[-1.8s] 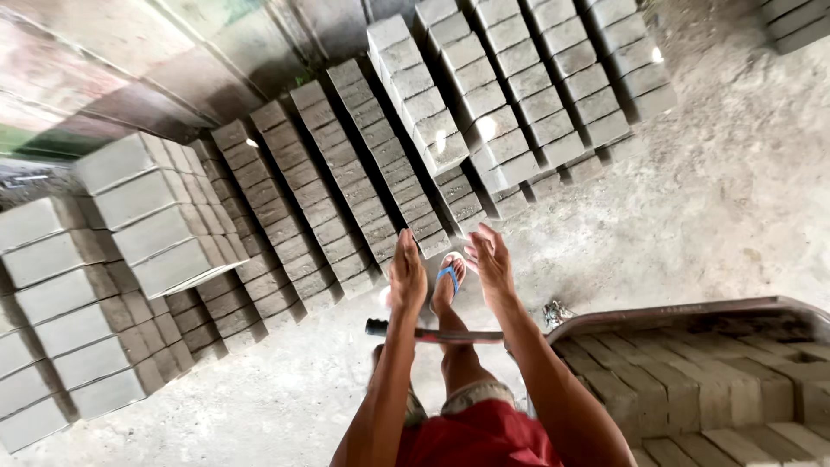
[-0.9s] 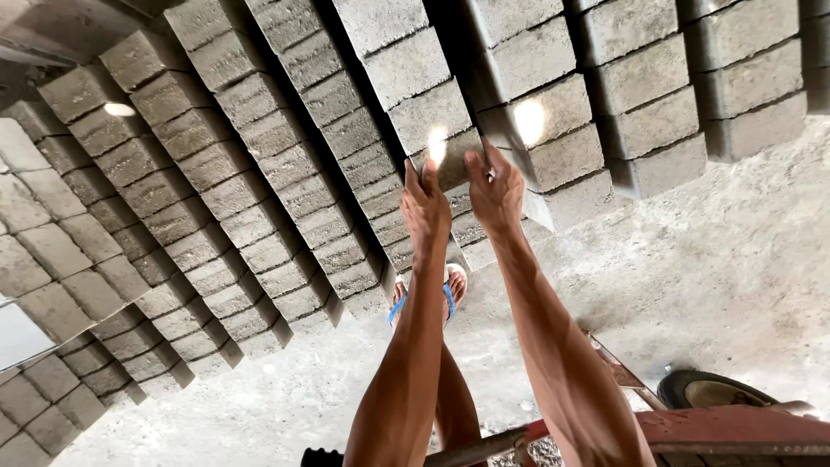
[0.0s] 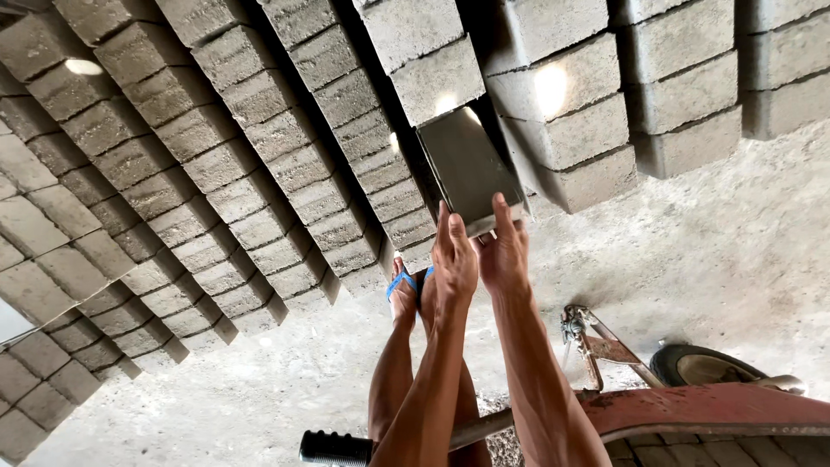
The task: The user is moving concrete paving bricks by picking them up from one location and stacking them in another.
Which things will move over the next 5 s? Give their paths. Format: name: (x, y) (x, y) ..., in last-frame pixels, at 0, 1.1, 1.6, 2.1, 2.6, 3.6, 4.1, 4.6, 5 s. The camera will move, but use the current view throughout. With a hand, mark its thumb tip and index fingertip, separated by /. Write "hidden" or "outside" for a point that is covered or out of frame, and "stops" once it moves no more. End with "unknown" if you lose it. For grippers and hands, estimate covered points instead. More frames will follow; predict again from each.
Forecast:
gray concrete paving brick: (469, 169) (249, 406) outside (83, 335) (111, 303) (81, 315) stops
left hand: (453, 219)/(443, 199) (174, 384)/(220, 378) outside/(38, 452) (54, 360)/(54, 341) (51, 329)/(60, 316) outside outside outside outside
right hand: (504, 201)/(501, 203) (271, 445)/(316, 379) outside/(45, 461) (96, 310)/(153, 288) (146, 270)/(181, 249) outside outside outside outside

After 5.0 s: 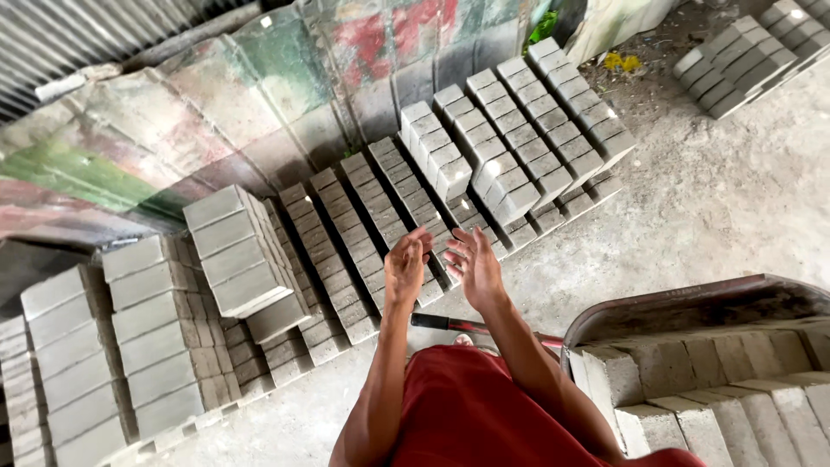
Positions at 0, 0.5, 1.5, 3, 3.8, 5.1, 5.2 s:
gray concrete paving brick: (453, 176) (453, 176) (453, 176) (453, 176) (453, 176) (468, 207) (470, 212)
left hand: (416, 238)/(426, 229) (389, 258)/(395, 243) (330, 282)/(323, 262) (439, 204)/(441, 202) (453, 185)/(448, 195) (479, 221)/(464, 224) (478, 220)/(465, 230)
right hand: (478, 229)/(455, 229) (441, 253)/(433, 250) (373, 266)/(370, 263) (473, 201)/(466, 205) (486, 184)/(486, 191) (499, 211)/(495, 222) (499, 217)/(495, 225)

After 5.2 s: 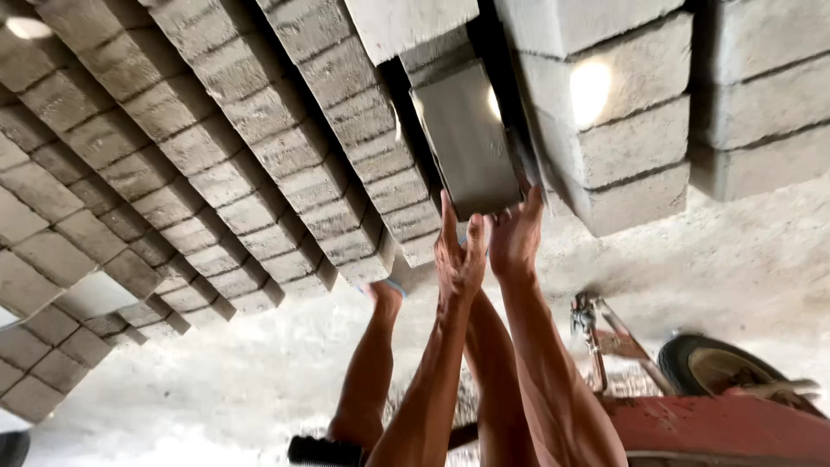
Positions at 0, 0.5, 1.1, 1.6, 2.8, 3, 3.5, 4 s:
gray concrete paving brick: (467, 140) (465, 137) (458, 181) (294, 317) (63, 298) (56, 302) (60, 316) (60, 316)
left hand: (472, 213)/(442, 188) (432, 146)/(401, 128) (440, 157)/(410, 128) (231, 358)/(214, 324) (21, 315)/(35, 300) (22, 318)/(34, 303) (158, 346)/(149, 322) (311, 139)/(301, 105)
right hand: (537, 184)/(521, 170) (523, 193)/(523, 190) (520, 211)/(522, 195) (355, 317)/(367, 283) (46, 290)/(106, 263) (35, 296)/(95, 266) (177, 339)/(222, 309) (427, 139)/(454, 122)

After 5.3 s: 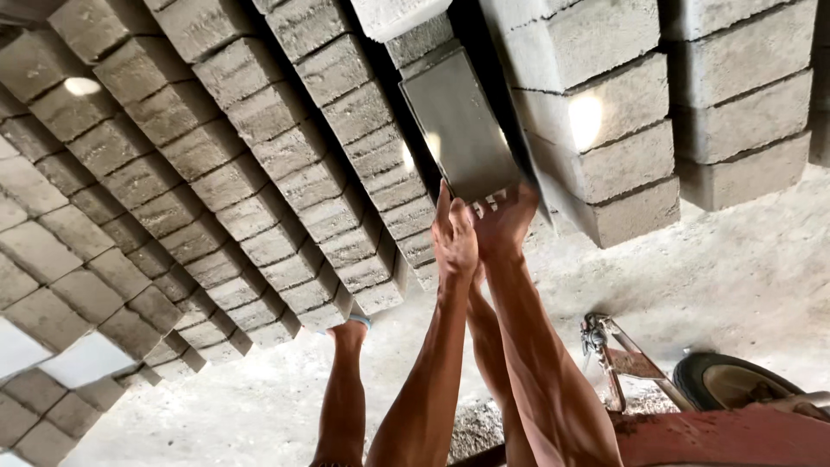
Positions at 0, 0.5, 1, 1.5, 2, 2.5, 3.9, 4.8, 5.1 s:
gray concrete paving brick: (460, 130) (470, 128) (437, 203) (217, 368) (76, 379) (75, 347) hidden hidden hidden
left hand: (458, 203)/(448, 183) (440, 92)/(416, 62) (403, 171)/(367, 149) (153, 402)/(141, 382) (24, 406)/(30, 393) (18, 377)/(34, 361) outside outside outside
right hand: (528, 175)/(514, 165) (522, 179)/(513, 177) (486, 227)/(491, 216) (223, 397)/(263, 367) (26, 417)/(99, 375) (30, 380)/(94, 343) outside outside outside

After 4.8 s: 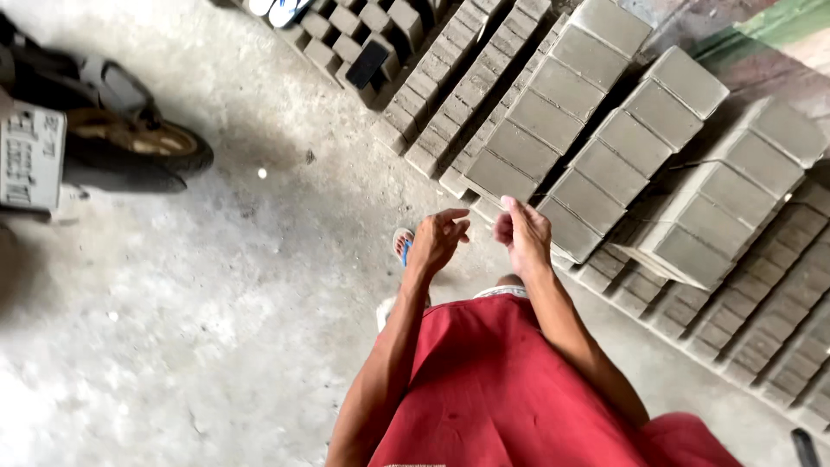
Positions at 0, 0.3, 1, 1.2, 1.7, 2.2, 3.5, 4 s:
left hand: (466, 220)/(471, 218) (468, 185)/(468, 172) (506, 112)/(527, 129) (474, 99)/(491, 114) (472, 72)/(493, 94) (477, 83)/(495, 111) (495, 148)/(508, 171) (638, 295)/(632, 308)
right hand: (512, 199)/(504, 197) (515, 172)/(497, 191) (504, 177)/(515, 167) (549, 168)/(554, 169) (564, 180)/(564, 174) (560, 186)/(563, 180) (552, 242)/(550, 233) (665, 426)/(661, 405)

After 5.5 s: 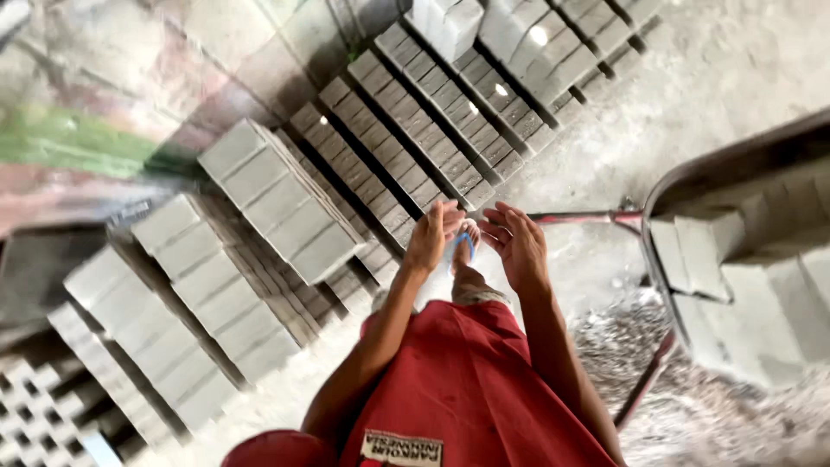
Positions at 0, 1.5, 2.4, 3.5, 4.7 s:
gray concrete paving brick: (455, 29) (455, 29) (455, 29) (455, 24) (474, 43)
left hand: (431, 198)/(455, 200) (416, 101)/(444, 104) outside (459, 33)/(444, 43) (442, 82)/(421, 74)
right hand: (509, 213)/(497, 203) (515, 81)/(503, 78) outside (474, 16)/(473, 24) (487, 14)/(488, 12)

